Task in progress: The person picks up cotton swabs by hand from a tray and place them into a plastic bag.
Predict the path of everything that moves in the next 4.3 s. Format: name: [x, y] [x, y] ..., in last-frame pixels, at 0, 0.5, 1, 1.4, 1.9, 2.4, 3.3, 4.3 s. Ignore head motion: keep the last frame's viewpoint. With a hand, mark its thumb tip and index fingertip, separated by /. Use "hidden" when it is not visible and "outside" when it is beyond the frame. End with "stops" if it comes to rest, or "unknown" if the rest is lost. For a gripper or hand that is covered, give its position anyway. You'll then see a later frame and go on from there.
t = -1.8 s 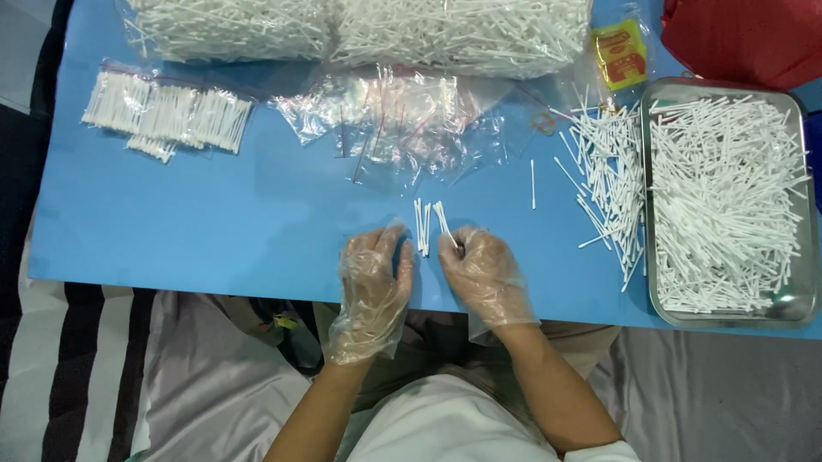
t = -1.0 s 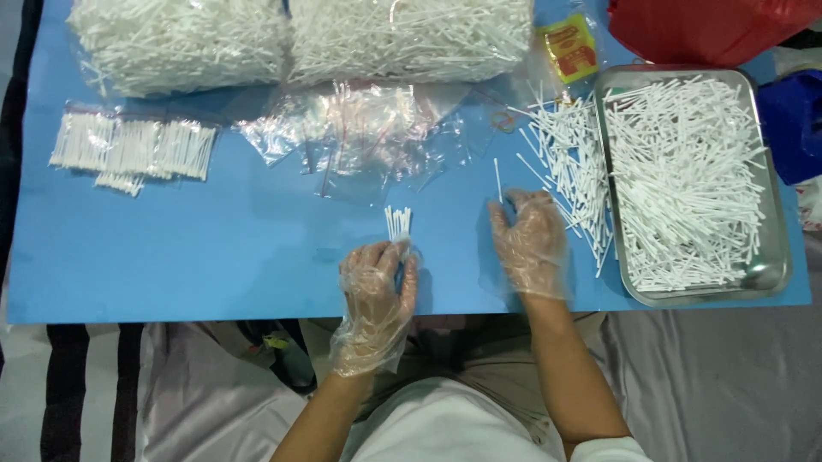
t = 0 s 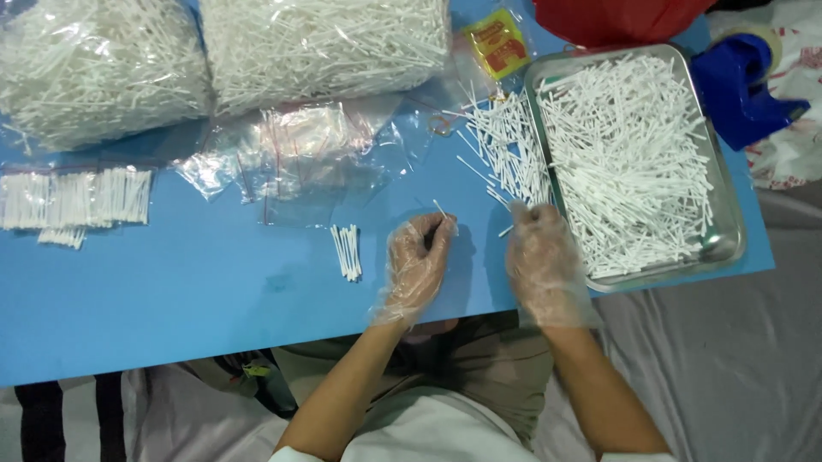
small bunch of white cotton swabs: [444, 214] [453, 209] [456, 174] [447, 170] [464, 183] [466, 182] [462, 179] [442, 169]
left hand: [448, 219]/[452, 226] [456, 217]/[459, 224] [457, 183]/[460, 186] [447, 173]/[452, 167] [458, 188]/[466, 182] [461, 187]/[468, 185] [458, 185]/[460, 181] [444, 174]/[449, 172]
right hand: [509, 215]/[519, 219] [506, 185]/[516, 194] [477, 180]/[479, 181] [475, 185]/[472, 183] [489, 178]/[487, 174] [496, 170]/[501, 174] [485, 179]/[491, 171] [473, 203]/[485, 193]

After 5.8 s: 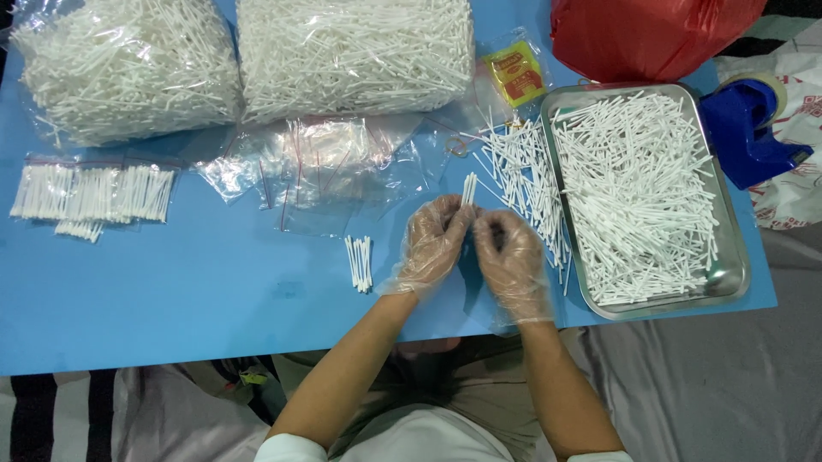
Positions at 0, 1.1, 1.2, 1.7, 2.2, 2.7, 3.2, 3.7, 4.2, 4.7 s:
small bunch of white cotton swabs: [467, 198] [480, 212] [461, 228] [391, 253] [380, 258] stops
left hand: [468, 206]/[473, 206] [460, 244]/[447, 221] [424, 259]/[415, 236] [361, 282]/[349, 265] [364, 282]/[354, 260] [370, 284]/[368, 266] [500, 256]/[511, 229] [530, 166]/[533, 139] [528, 179]/[530, 148] [517, 178]/[519, 150]
right hand: [480, 224]/[480, 227] [476, 204]/[486, 223] [457, 220]/[467, 232] [379, 256]/[393, 252] [379, 264]/[386, 256] [432, 269]/[442, 258] [507, 272]/[557, 241] [503, 236]/[557, 205] [511, 248]/[543, 216] [496, 241]/[532, 203]

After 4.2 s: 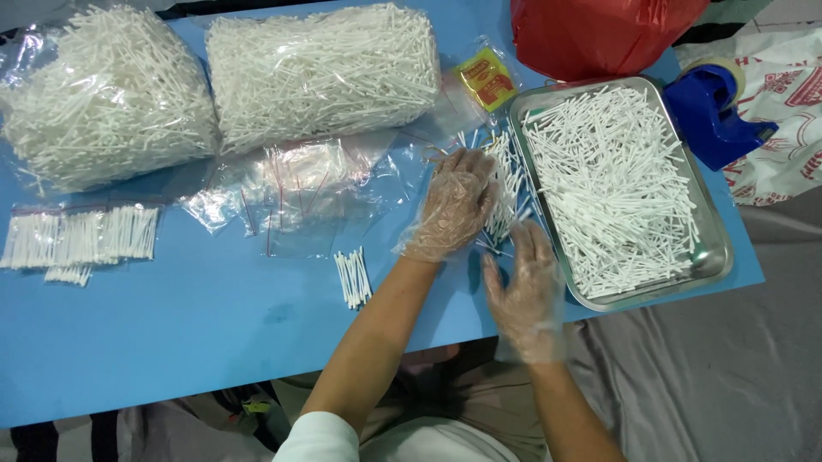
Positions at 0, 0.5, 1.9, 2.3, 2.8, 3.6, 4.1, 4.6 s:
small bunch of white cotton swabs: hidden hidden [506, 181] [507, 172] [491, 173] [483, 173] [471, 159] [466, 163]
left hand: [495, 188]/[494, 158] [484, 187]/[483, 161] [492, 186]/[496, 173] [491, 179]/[493, 169] [500, 171]/[498, 170] [484, 165]/[482, 166] [478, 160]/[476, 168] [471, 164]/[469, 167]
right hand: [485, 257]/[513, 223] [471, 252]/[502, 211] [503, 185]/[504, 182] [539, 163]/[540, 149] [495, 177]/[492, 178] [490, 190]/[489, 197] [489, 205]/[494, 201] [481, 225]/[490, 216]

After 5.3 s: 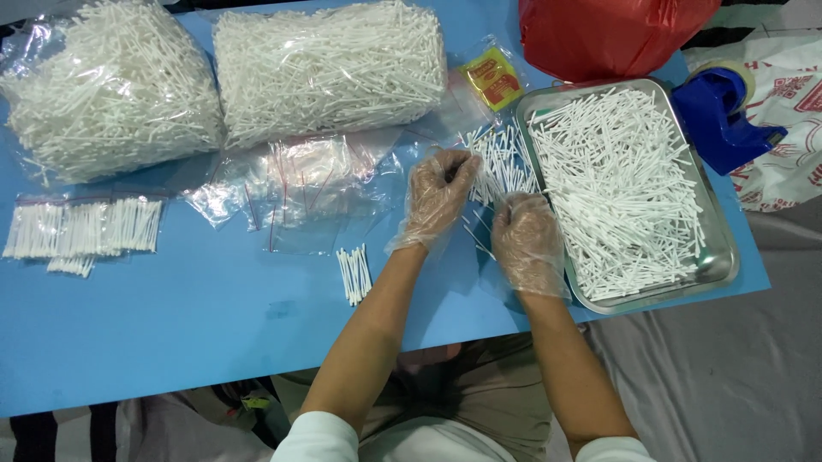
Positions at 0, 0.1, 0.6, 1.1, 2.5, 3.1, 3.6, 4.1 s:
small bunch of white cotton swabs: [471, 157] [473, 156] [487, 171] [492, 169] [507, 174] [510, 175] [469, 151] [439, 148]
left hand: [476, 161]/[474, 164] [476, 159]/[473, 163] [490, 168]/[491, 171] [494, 173]/[497, 163] [509, 173]/[510, 177] [512, 177]/[514, 180] [475, 156]/[480, 158] [446, 154]/[452, 160]
right hand: [501, 207]/[508, 211] [507, 203]/[515, 208] [513, 196]/[511, 202] [527, 205]/[523, 210] [510, 190]/[500, 204] [510, 194]/[499, 207] [475, 234]/[481, 222] [473, 211]/[477, 212]

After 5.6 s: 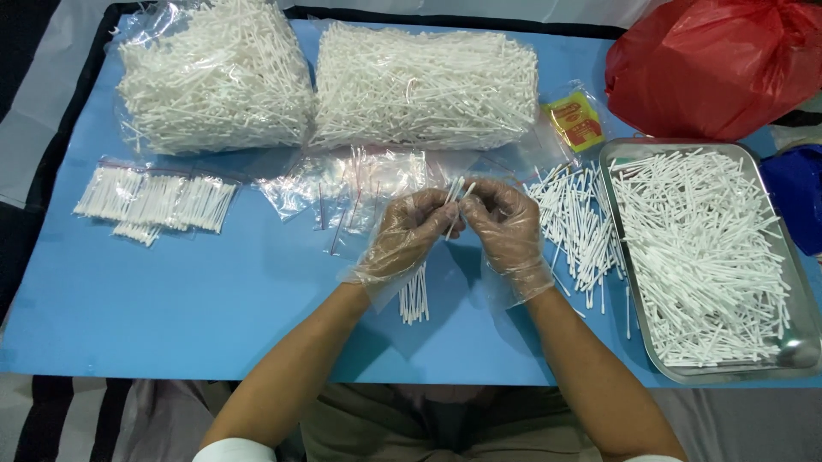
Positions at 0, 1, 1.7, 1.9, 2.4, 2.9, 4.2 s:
small bunch of white cotton swabs: [455, 205] [444, 188] [452, 198] [455, 199] [459, 208] [472, 209] [475, 232]
left hand: [456, 204]/[462, 206] [449, 192]/[448, 188] [462, 201]/[455, 201] [457, 200]/[459, 196] [458, 214]/[463, 211] [467, 213]/[476, 218] [480, 228]/[489, 236]
right hand: [460, 203]/[464, 190] [453, 203]/[452, 216] [451, 215]/[450, 222] [447, 215]/[447, 229] [471, 230]/[474, 231] [526, 206]/[522, 204] [462, 212]/[466, 212]

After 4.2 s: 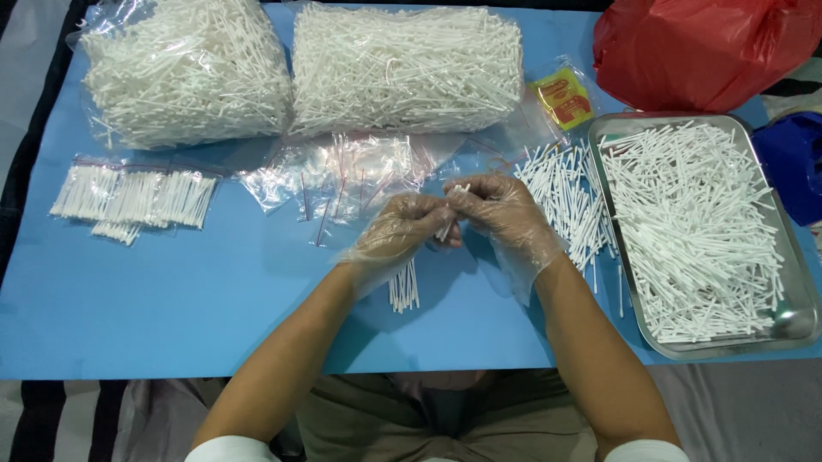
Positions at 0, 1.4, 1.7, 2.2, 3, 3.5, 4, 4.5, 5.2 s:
small bunch of white cotton swabs: [453, 212] [409, 268] [406, 270] [424, 274] stops
small clear zip bag: hidden [442, 192] [442, 192] [426, 199] [411, 205] [439, 199] [422, 206] stops
left hand: [460, 208]/[470, 216] [383, 276]/[375, 271] [381, 278]/[374, 272] [336, 236]/[293, 215] [371, 215]/[376, 219] [449, 245]/[461, 160] [453, 246]/[440, 173] stops
right hand: [441, 192]/[446, 193] [422, 263]/[426, 267] [416, 269]/[418, 273] [435, 206]/[433, 210] [424, 219]/[428, 217] [451, 209]/[452, 217] [444, 198]/[451, 208] [446, 192]/[450, 198] [446, 201]/[450, 201]

